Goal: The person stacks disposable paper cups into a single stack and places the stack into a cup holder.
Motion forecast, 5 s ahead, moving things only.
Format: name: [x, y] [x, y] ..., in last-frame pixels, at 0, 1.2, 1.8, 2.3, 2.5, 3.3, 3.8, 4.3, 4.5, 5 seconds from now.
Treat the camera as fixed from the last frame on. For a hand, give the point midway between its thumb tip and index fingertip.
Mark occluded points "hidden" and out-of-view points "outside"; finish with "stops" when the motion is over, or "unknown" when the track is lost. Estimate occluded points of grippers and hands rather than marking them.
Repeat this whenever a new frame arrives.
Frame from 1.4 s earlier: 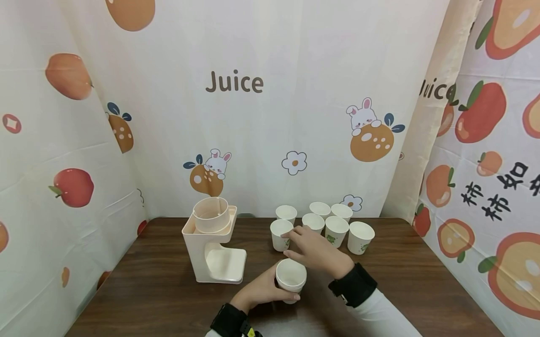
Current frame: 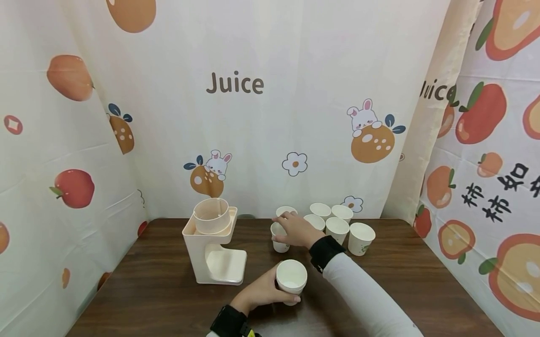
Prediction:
stack of white paper cups: [292, 281] [291, 281] [292, 281] [291, 281] [291, 281] [291, 281] [291, 287] [291, 290] stops
white paper cup with green logo: [279, 237] [281, 242] [286, 245] [288, 244] [288, 244] [289, 251] [292, 262] [291, 272] [290, 276] [288, 279]
right hand: [273, 231] [274, 238] [276, 242] [278, 240] [278, 239] [279, 249] [281, 260] [280, 273] [281, 278] [281, 282]

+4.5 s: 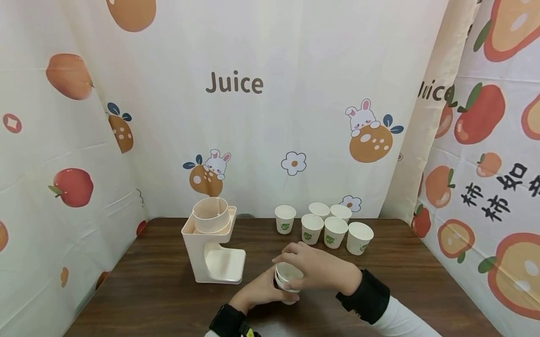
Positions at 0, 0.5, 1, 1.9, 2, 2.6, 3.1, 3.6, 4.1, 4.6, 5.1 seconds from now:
white paper cup with green logo: [311, 229] [311, 229] [311, 229] [311, 229] [311, 229] [309, 231] [309, 231] [309, 231] [308, 232] [306, 238] [304, 244]
right hand: [280, 277] [280, 282] [278, 278] [294, 248] [296, 244] [306, 228] [305, 221] [302, 223] [302, 224] [300, 231] [298, 239]

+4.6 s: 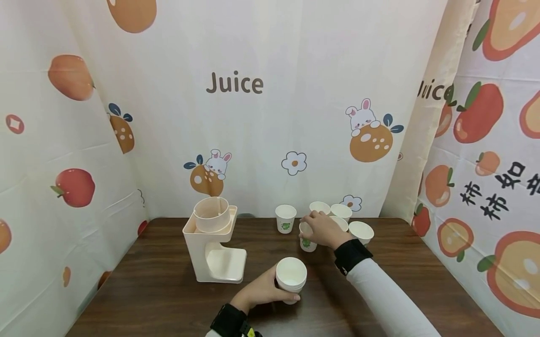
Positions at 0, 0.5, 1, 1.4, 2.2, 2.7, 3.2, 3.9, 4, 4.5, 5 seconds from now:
white paper cup with green logo: [307, 237] [306, 243] [306, 247] [305, 245] [305, 246] [301, 252] [295, 260] [290, 269] [290, 270] [288, 275] [288, 277]
right hand: [301, 230] [299, 238] [298, 241] [298, 239] [296, 239] [293, 249] [285, 258] [280, 271] [280, 273] [279, 280] [279, 281]

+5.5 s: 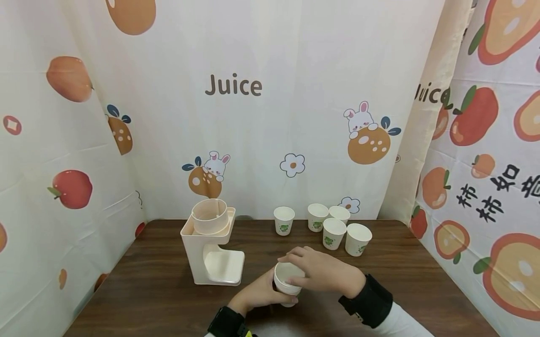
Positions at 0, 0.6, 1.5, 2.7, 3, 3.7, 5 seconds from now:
white paper cup with green logo: [358, 240] [358, 240] [353, 238] [354, 240] [354, 240] [355, 241] [343, 250]
right hand: [283, 274] [307, 260] [345, 242] [349, 233] [349, 233] [351, 233] [338, 243]

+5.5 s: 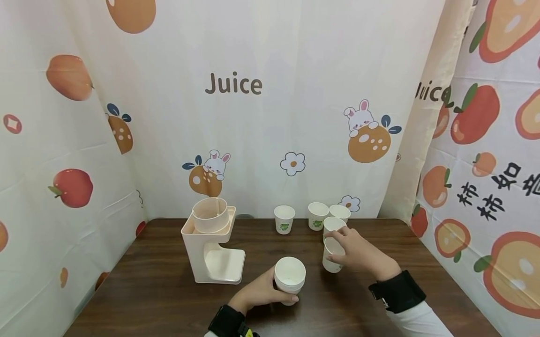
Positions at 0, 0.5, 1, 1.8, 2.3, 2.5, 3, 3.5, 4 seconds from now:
white paper cup with green logo: [332, 256] [327, 258] [321, 253] [304, 257] [296, 260] [293, 262] [290, 268] [287, 275] [287, 278]
right hand: [328, 249] [321, 251] [314, 248] [295, 257] [286, 259] [283, 261] [280, 269] [279, 277] [279, 281]

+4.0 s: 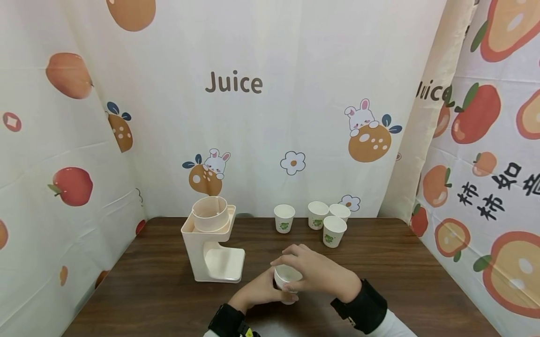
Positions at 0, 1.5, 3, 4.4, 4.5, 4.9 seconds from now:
white paper cup with green logo: [333, 231] [333, 231] [330, 234] [331, 235] [331, 236] [330, 242]
right hand: [279, 280] [301, 257] [326, 228] [325, 227] [326, 227] [324, 235]

